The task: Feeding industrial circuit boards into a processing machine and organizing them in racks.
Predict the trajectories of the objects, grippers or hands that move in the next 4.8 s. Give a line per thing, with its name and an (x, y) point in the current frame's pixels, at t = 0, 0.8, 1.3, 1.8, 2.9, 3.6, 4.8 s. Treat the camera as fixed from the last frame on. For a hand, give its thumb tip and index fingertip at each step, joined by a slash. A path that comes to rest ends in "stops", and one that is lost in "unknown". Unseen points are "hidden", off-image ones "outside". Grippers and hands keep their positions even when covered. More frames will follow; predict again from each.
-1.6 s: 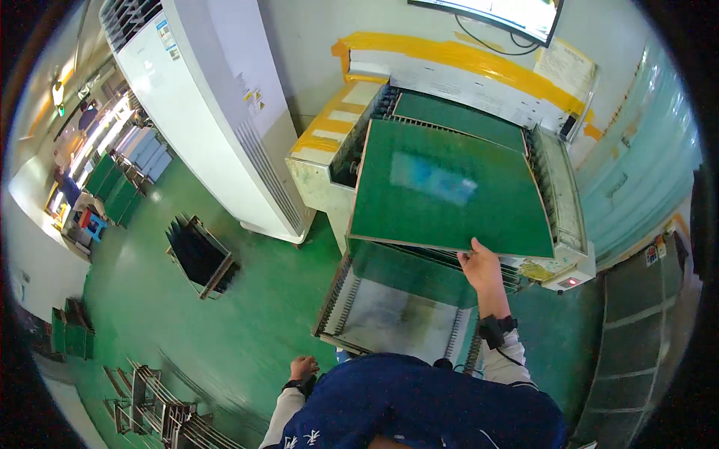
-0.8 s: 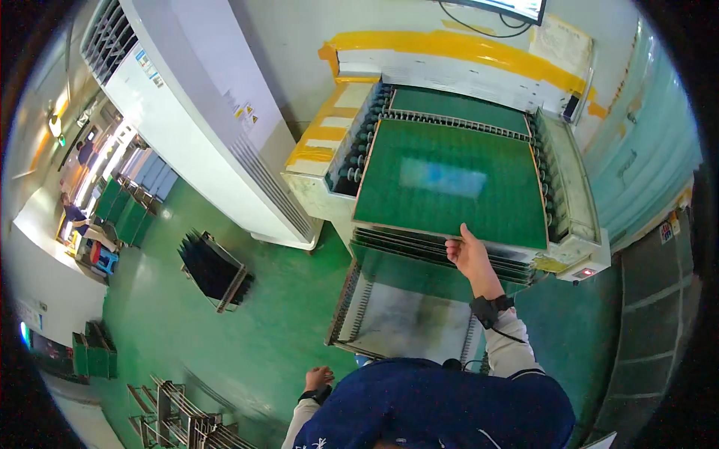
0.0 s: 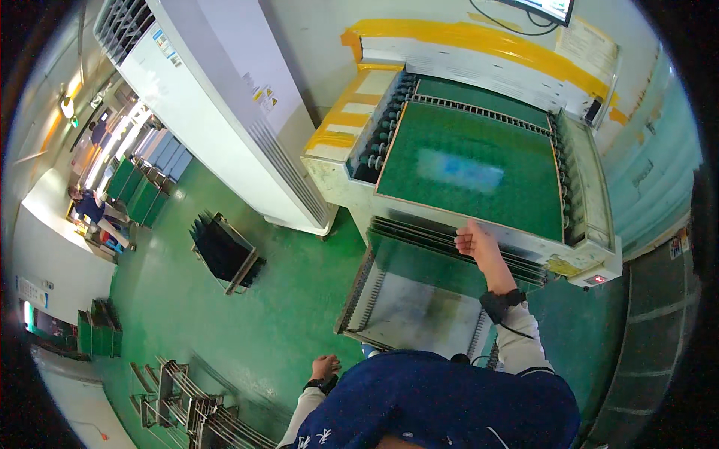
right hand: (473, 221)/(463, 235) (448, 269)/(451, 264) (447, 271)/(455, 268) (448, 270)/(454, 268) (448, 268)/(455, 267) (447, 269)/(455, 267) (449, 268)/(455, 260)

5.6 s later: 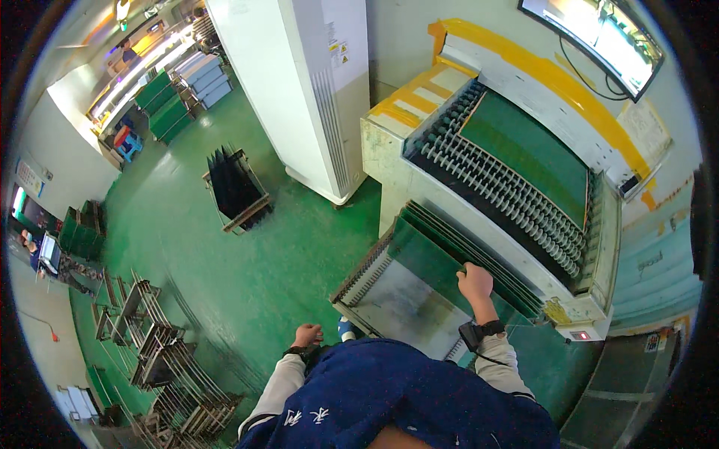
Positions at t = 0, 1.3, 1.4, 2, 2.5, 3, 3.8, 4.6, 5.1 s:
green circuit board: (445, 269) (445, 268) (445, 268) (445, 268) (445, 268) (445, 268) (446, 267) (436, 275) (463, 264)
right hand: (460, 275)/(467, 270) (460, 274)/(467, 269) (460, 273)/(467, 270) (460, 274)/(467, 270) (460, 274)/(468, 270) (460, 274)/(468, 271) (461, 274)/(468, 269) (460, 276)/(467, 269) (515, 269)/(524, 258)

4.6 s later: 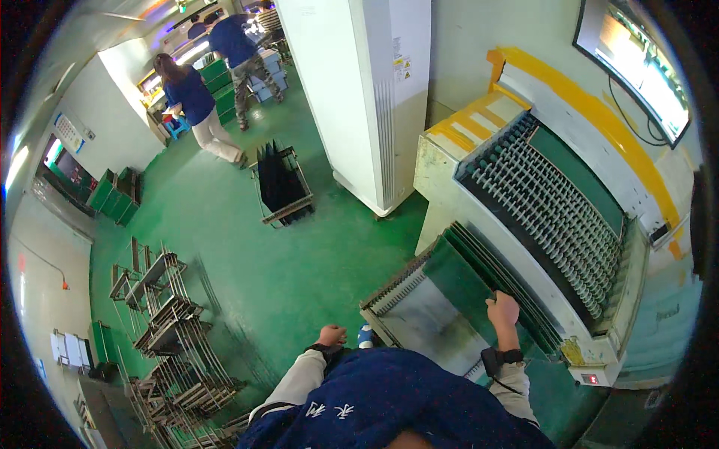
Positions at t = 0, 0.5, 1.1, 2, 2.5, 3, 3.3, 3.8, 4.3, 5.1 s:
green circuit board: (470, 296) (495, 287) (561, 221) (590, 215) (592, 213) (594, 208) stops
right hand: (489, 302)/(497, 297) (543, 301)/(553, 292) (578, 304)/(579, 297) (557, 273)/(546, 272) (557, 273)/(547, 270) (505, 293)/(509, 288) (496, 297)/(501, 294) stops

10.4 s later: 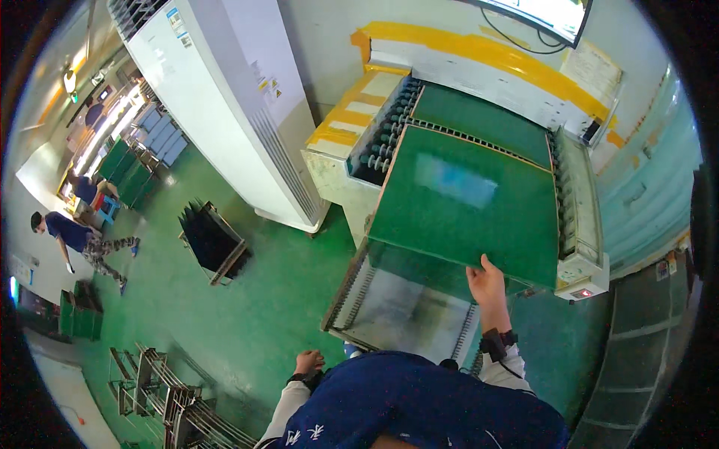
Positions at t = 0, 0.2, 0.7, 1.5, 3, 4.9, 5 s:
green circuit board: (469, 203) (468, 200) (459, 207) (450, 215) (416, 210) stops
left hand: (318, 351)/(318, 353) (318, 352)/(318, 354) (318, 353)/(319, 356) (323, 351)/(325, 356) (313, 357)/(317, 361) (331, 375)/(334, 379) (330, 375)/(333, 380)
right hand: (486, 258)/(485, 256) (482, 253)/(480, 253) (483, 247)/(479, 246) (489, 237)/(483, 236) (446, 245)/(447, 239) (443, 258)/(448, 248) (443, 257)/(447, 248)

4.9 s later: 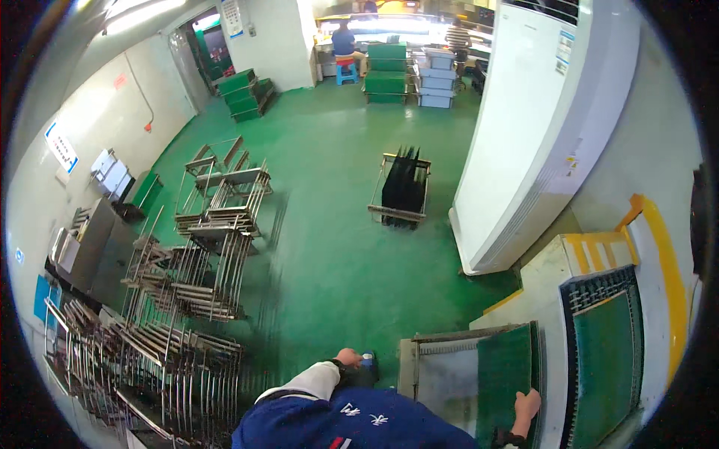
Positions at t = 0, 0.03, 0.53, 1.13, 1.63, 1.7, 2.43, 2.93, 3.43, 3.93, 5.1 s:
left hand: (363, 358)/(358, 363) (362, 358)/(356, 362) (346, 340)/(345, 344) (328, 344)/(328, 350) (318, 350)/(318, 349) (319, 352)/(317, 352) (317, 347)/(317, 348) (315, 347)/(315, 349) (309, 350)/(310, 352) (322, 347)/(323, 351) (360, 347)/(359, 343)
right hand: (520, 395)/(528, 393) (521, 395)/(529, 393) (531, 394)/(536, 392) (522, 366)/(528, 364) (520, 356)/(527, 353) (525, 366)/(532, 362) (531, 390)/(537, 396) (532, 398)/(537, 398) (526, 394)/(538, 395) (526, 392)/(536, 393) (520, 394)/(523, 395)

